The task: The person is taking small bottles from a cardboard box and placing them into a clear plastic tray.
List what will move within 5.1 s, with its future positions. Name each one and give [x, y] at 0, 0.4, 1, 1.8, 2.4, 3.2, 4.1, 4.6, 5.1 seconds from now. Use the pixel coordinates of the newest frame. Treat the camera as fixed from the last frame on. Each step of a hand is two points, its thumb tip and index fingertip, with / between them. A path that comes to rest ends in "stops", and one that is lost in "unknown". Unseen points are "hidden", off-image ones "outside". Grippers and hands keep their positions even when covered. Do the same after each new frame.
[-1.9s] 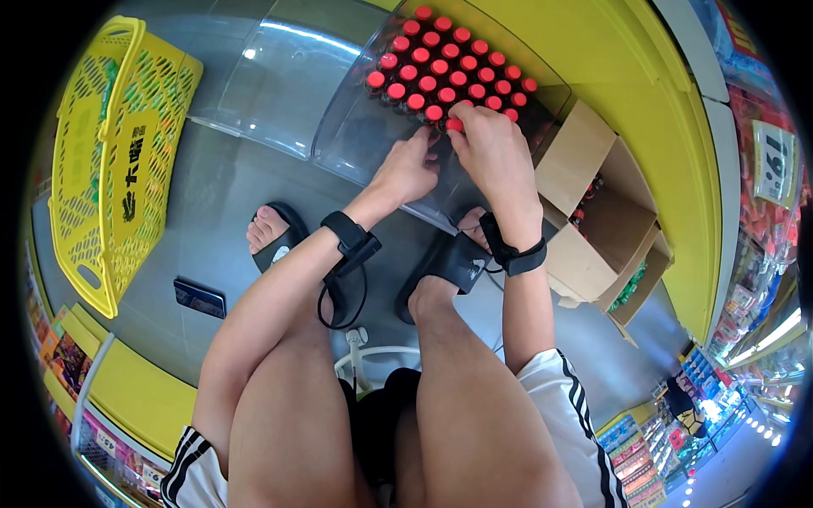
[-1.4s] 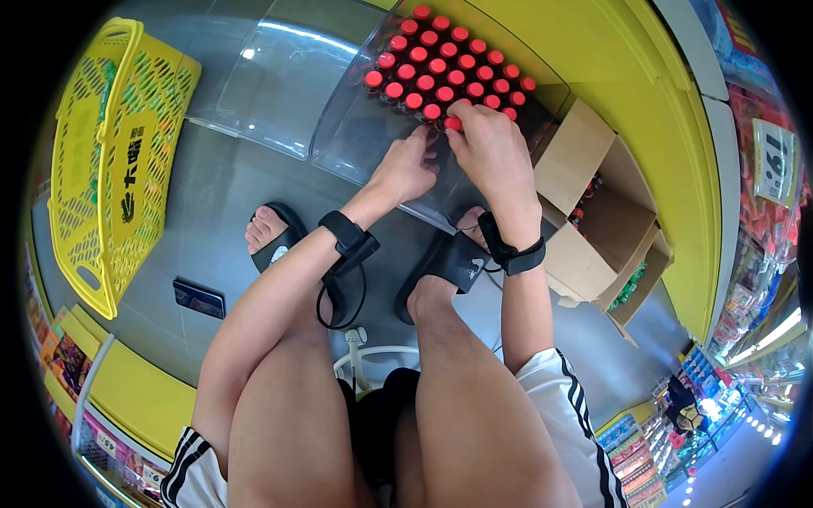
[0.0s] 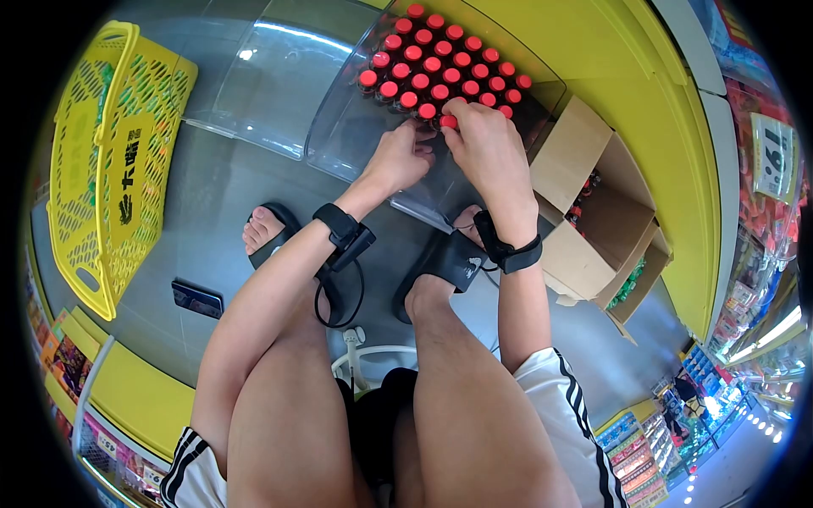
left hand: [426, 152]/[426, 121] [430, 152]/[427, 125] [423, 154]/[424, 129] [571, 209]/[576, 197] [571, 178]/[597, 163] [576, 202]/[577, 198] [580, 188]/[580, 189] [572, 183]/[578, 179] [581, 179]/[584, 178]
right hand: [449, 125]/[454, 109] [449, 125]/[454, 109] [453, 122]/[462, 111] [603, 199]/[609, 186] [600, 196]/[610, 153] [600, 175]/[597, 137] [587, 199]/[584, 174] [577, 202]/[580, 189] [583, 200]/[582, 188]

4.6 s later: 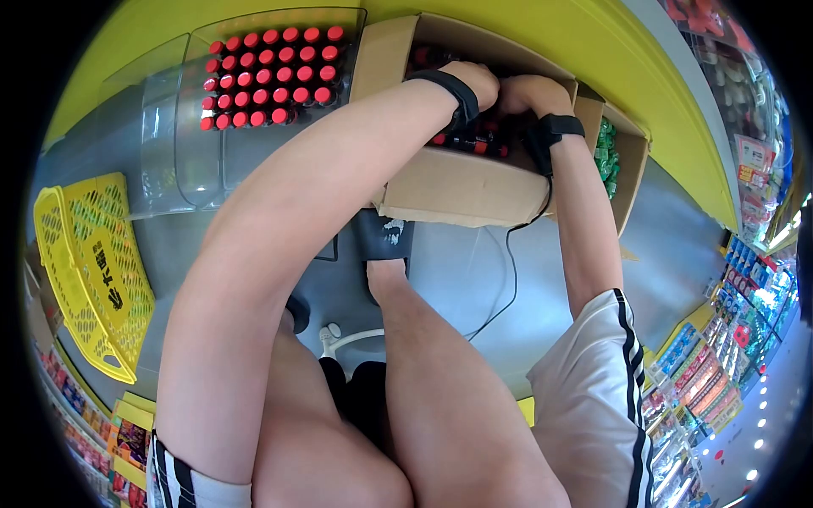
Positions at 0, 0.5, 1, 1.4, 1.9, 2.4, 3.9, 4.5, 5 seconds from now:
small red-capped cola bottle: hidden hidden hidden hidden hidden hidden [278, 122] [273, 144] [276, 145]
left hand: [465, 97]/[478, 89] [474, 88]/[484, 86] [474, 88]/[479, 85] [476, 100]/[484, 87] [476, 99]/[486, 87] [483, 100]/[481, 93] [261, 124]/[264, 96] [271, 129]/[260, 102] [281, 139]/[257, 106]
right hand: [495, 116]/[499, 100] [501, 110]/[500, 98] [502, 105]/[495, 96] [506, 103]/[496, 98] [503, 103]/[499, 95] [500, 122]/[493, 98] [302, 136]/[311, 122] [289, 131]/[289, 113] [275, 136]/[285, 118]

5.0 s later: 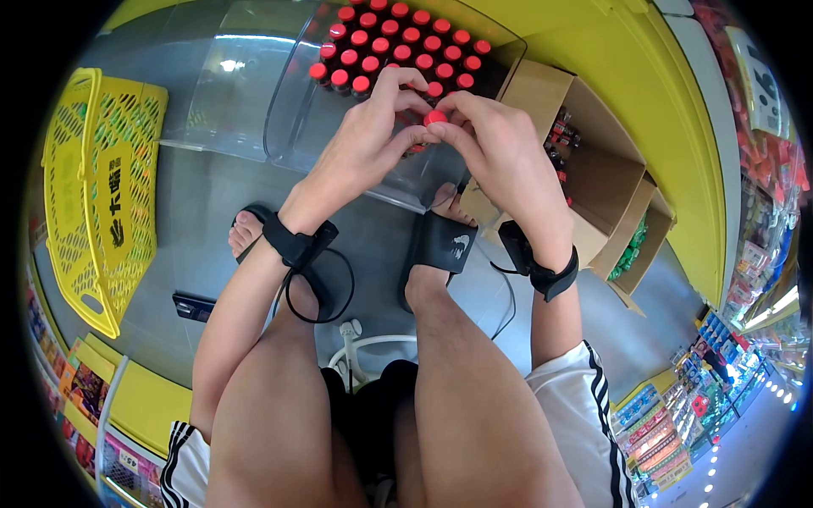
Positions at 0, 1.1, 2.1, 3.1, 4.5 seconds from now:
small red-capped cola bottle: [426, 133] [423, 123] [421, 115] [424, 113] [434, 113]
left hand: [426, 129]/[419, 84] [417, 139]/[413, 110] [418, 144]/[428, 113] [409, 149]/[428, 111] [568, 151]/[568, 142]
right hand: [436, 125]/[449, 112] [425, 119]/[446, 115] [424, 112]/[428, 99] [422, 111]/[432, 97] [586, 140]/[592, 138]

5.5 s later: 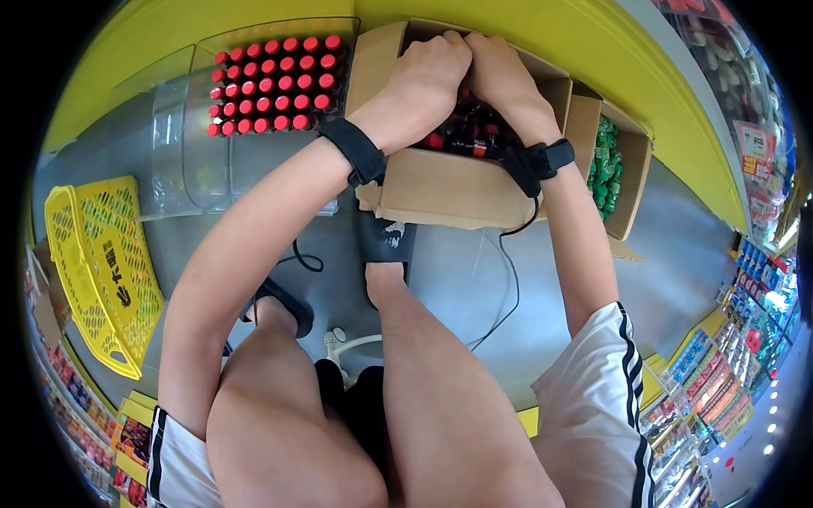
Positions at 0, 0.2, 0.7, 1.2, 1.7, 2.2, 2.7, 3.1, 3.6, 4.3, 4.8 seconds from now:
small red-capped cola bottle: hidden hidden [478, 86] [482, 93] [437, 93] [353, 104] [270, 118] [257, 126] [261, 136] [293, 132] [309, 131]
left hand: [442, 74]/[455, 53] [444, 75]/[456, 56] [456, 88]/[455, 67] [447, 88]/[449, 72] [407, 98]/[405, 76] [320, 111]/[315, 91] [254, 116]/[247, 92] [254, 127]/[243, 107] [271, 135]/[237, 105] [297, 141]/[289, 126] [319, 146]/[311, 120]
right hand: [467, 61]/[464, 49] [465, 60]/[466, 53] [491, 85]/[496, 70] [510, 104]/[505, 83] [479, 111]/[474, 83] [390, 115]/[386, 85] [301, 140]/[294, 107] [277, 143]/[275, 114] [251, 138]/[258, 115] [280, 133]/[288, 116] [305, 126]/[306, 112]

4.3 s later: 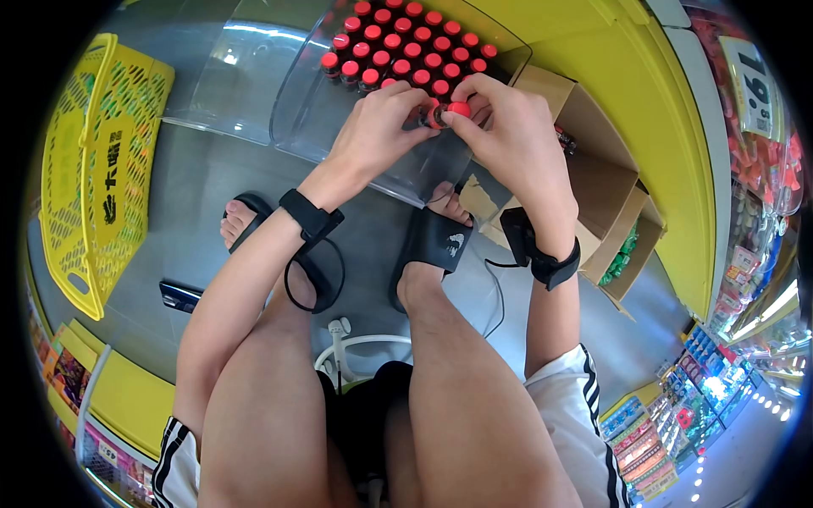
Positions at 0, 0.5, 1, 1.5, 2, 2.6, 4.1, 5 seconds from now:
left hand: [429, 124]/[424, 104] [445, 139]/[442, 109] [436, 151]/[435, 118] [436, 151]/[433, 121] [434, 150]/[432, 116] [433, 151]/[430, 117] [425, 155]/[432, 137] [425, 150]/[437, 132]

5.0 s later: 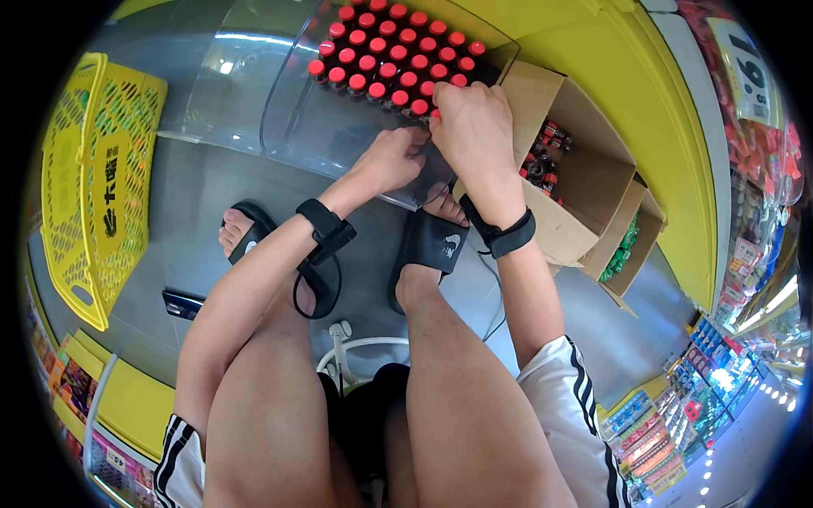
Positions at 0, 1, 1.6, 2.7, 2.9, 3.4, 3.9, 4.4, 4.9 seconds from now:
small red-capped cola bottle: hidden hidden hidden hidden hidden [550, 167] [547, 167] [553, 164] [530, 140]
left hand: [417, 154]/[428, 135] [556, 156]/[550, 149] [569, 155]/[566, 143] [533, 176]/[538, 151] [532, 174]/[538, 153] [543, 175]/[544, 154] [547, 179]/[547, 153] [549, 159]/[561, 146] [487, 135]/[507, 109]
right hand: [440, 113]/[442, 99] [582, 160]/[586, 152] [571, 162]/[568, 153] [545, 180]/[538, 175] [545, 179]/[541, 174] [545, 183]/[542, 175] [548, 180]/[535, 159] [565, 178]/[560, 159] [554, 159]/[551, 136]

